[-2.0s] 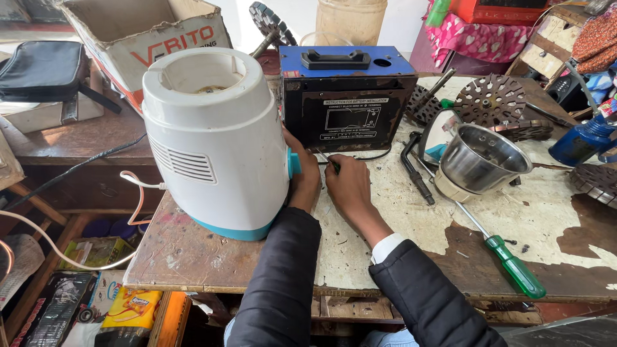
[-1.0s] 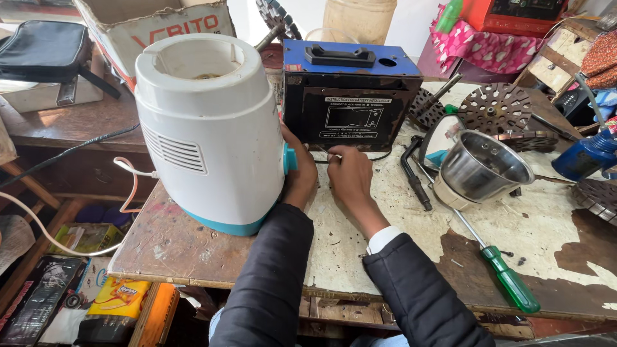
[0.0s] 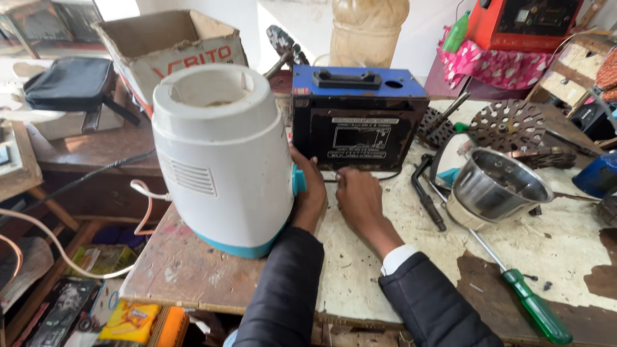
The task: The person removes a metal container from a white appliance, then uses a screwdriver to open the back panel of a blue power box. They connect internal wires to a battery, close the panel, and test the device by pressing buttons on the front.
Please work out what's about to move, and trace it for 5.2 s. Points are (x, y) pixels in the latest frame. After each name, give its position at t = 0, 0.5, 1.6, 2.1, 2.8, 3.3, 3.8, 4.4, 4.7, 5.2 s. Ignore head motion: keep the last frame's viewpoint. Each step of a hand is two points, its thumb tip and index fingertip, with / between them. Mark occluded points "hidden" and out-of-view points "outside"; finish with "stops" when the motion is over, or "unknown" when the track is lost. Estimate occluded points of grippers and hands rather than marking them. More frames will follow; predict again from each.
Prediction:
small green-handled screwdriver: (341, 176) (338, 176) (341, 166) (369, 144) (345, 138) (347, 140) (430, 129) (428, 124) (456, 138) (440, 130)
black metal cover panel with white instructions: (360, 137) (360, 137) (360, 137) (356, 138) (356, 146) (360, 151) (361, 148) (359, 134) (395, 163) (394, 183)
left hand: (316, 156)/(287, 139) (324, 153)/(302, 124) (321, 154)/(305, 125) (319, 150)/(307, 126) (313, 144)/(297, 128) (317, 142)/(315, 145) (311, 144)/(314, 142) (309, 142)/(308, 144) (320, 147)/(319, 143) (325, 150)/(322, 142)
right hand: (344, 180)/(340, 187) (341, 178)/(340, 180) (343, 171)/(340, 173) (361, 134)/(366, 120) (337, 134)/(349, 124) (333, 137)/(348, 133) (420, 111)/(423, 124) (412, 109)/(411, 122) (462, 112)/(444, 132) (432, 113)/(433, 140)

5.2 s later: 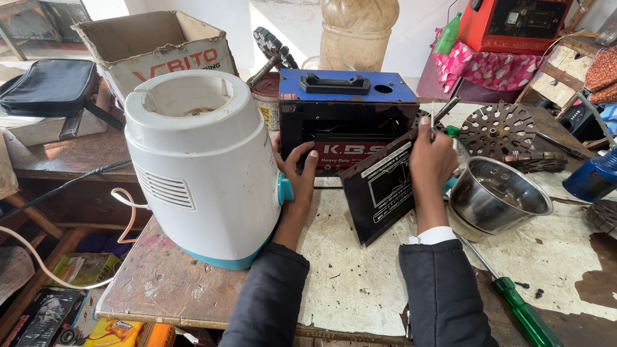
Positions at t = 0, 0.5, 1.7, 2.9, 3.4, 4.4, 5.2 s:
small green-handled screwdriver: (432, 133) (408, 134) (329, 246) stops
black metal cover panel with white instructions: (386, 187) (377, 201) (361, 232) stops
thin black wire: (330, 130) (330, 130) (330, 130) (329, 133) (326, 134) (325, 140) (342, 136)
left hand: (316, 154)/(313, 145) (319, 156)/(312, 137) (324, 152)/(326, 143) (319, 151)/(319, 149) (317, 157)/(308, 135) (317, 153)/(316, 145) (318, 153)/(320, 139)
right hand: (423, 116)/(424, 143) (394, 131)/(400, 143) (331, 157)/(334, 126) (331, 147)/(335, 132) (322, 154)/(315, 128) (325, 147)/(325, 144) (358, 134)/(357, 133)

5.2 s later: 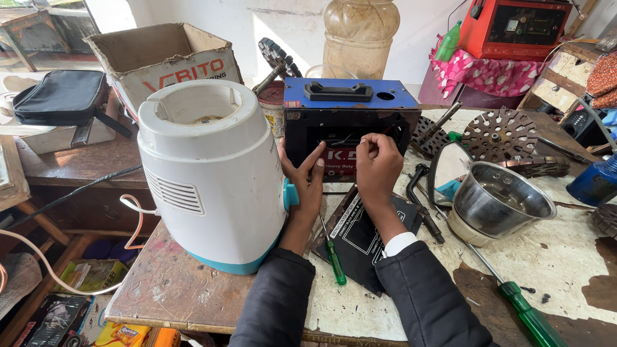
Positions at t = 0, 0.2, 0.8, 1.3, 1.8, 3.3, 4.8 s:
left hand: (322, 159)/(324, 145) (322, 159)/(323, 144) (330, 162)/(319, 140) (334, 163)/(322, 142) (332, 162)/(322, 140) (336, 163)/(322, 142) (357, 177)/(319, 137)
right hand: (361, 140)/(360, 139) (351, 146)/(352, 132) (347, 140)/(351, 139) (344, 138)/(346, 134) (350, 134)/(352, 132) (343, 136)/(345, 135) (351, 133)/(350, 129)

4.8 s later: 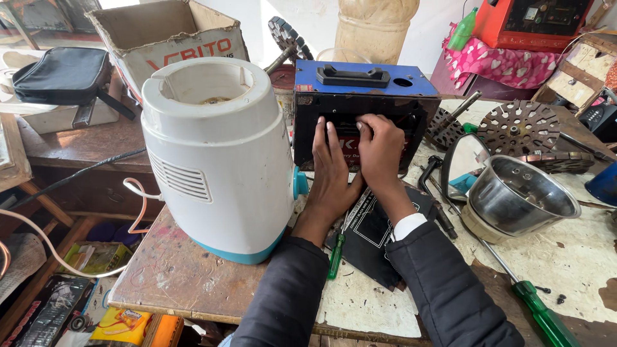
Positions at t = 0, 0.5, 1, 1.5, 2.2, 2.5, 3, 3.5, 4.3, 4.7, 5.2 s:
thin red wire: hidden hidden hidden hidden (405, 118) (404, 120) (401, 121) (346, 125) (360, 122) (364, 122) (368, 123)
left hand: (366, 168)/(328, 125) (364, 169)/(325, 128) (355, 159)/(329, 121) (355, 159)/(327, 121) (357, 163)/(324, 125) (357, 165)/(324, 124) (359, 164)/(324, 123) (352, 160)/(325, 123) (353, 161)/(333, 120) (350, 162)/(339, 123) (348, 151)/(340, 122)
right hand: (361, 122)/(360, 118) (357, 124)/(366, 121) (363, 129)/(360, 118) (362, 140)/(351, 127) (380, 132)/(401, 120) (372, 131)/(397, 117) (389, 118)/(388, 120) (343, 127)/(335, 128) (349, 120)/(350, 125) (356, 113)/(351, 122) (358, 115)/(354, 116)

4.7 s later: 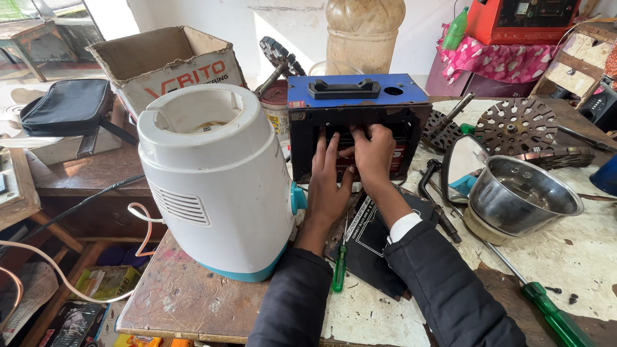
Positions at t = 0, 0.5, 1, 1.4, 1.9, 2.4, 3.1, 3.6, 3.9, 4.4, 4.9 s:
left hand: (350, 171)/(336, 133) (348, 160)/(338, 132) (346, 160)/(343, 129) (352, 156)/(346, 129) (354, 158)/(351, 130) (351, 165)/(340, 136) (352, 153)/(346, 132) (355, 151)/(351, 135) (357, 154)/(355, 136) (350, 156)/(324, 131) (354, 154)/(329, 128)
right hand: (353, 122)/(348, 131) (355, 124)/(351, 124) (357, 126)/(356, 136) (355, 130)/(357, 131) (353, 133)/(354, 136) (349, 141)/(351, 135) (352, 135)/(350, 129) (352, 132)/(350, 133) (354, 134)/(354, 135) (353, 133)/(353, 138) (349, 135)/(351, 143)

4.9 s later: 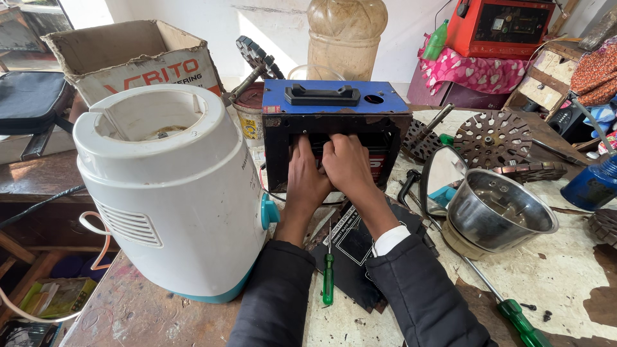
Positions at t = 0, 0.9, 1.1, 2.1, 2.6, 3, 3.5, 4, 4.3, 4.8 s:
left hand: (334, 161)/(309, 134) (329, 156)/(324, 132) (331, 156)/(324, 131) (336, 163)/(318, 133) (331, 162)/(323, 135) (335, 164)/(322, 137) (334, 165)/(314, 146) (331, 165)/(316, 134) (331, 162)/(316, 136) (333, 161)/(317, 131)
right hand: (329, 141)/(331, 149) (329, 141)/(333, 145) (330, 141)/(334, 147) (333, 141)/(337, 147) (333, 141)/(338, 150) (335, 142)/(335, 148) (334, 142)/(331, 144) (334, 143)/(333, 146) (334, 142)/(329, 145) (333, 140)/(332, 136)

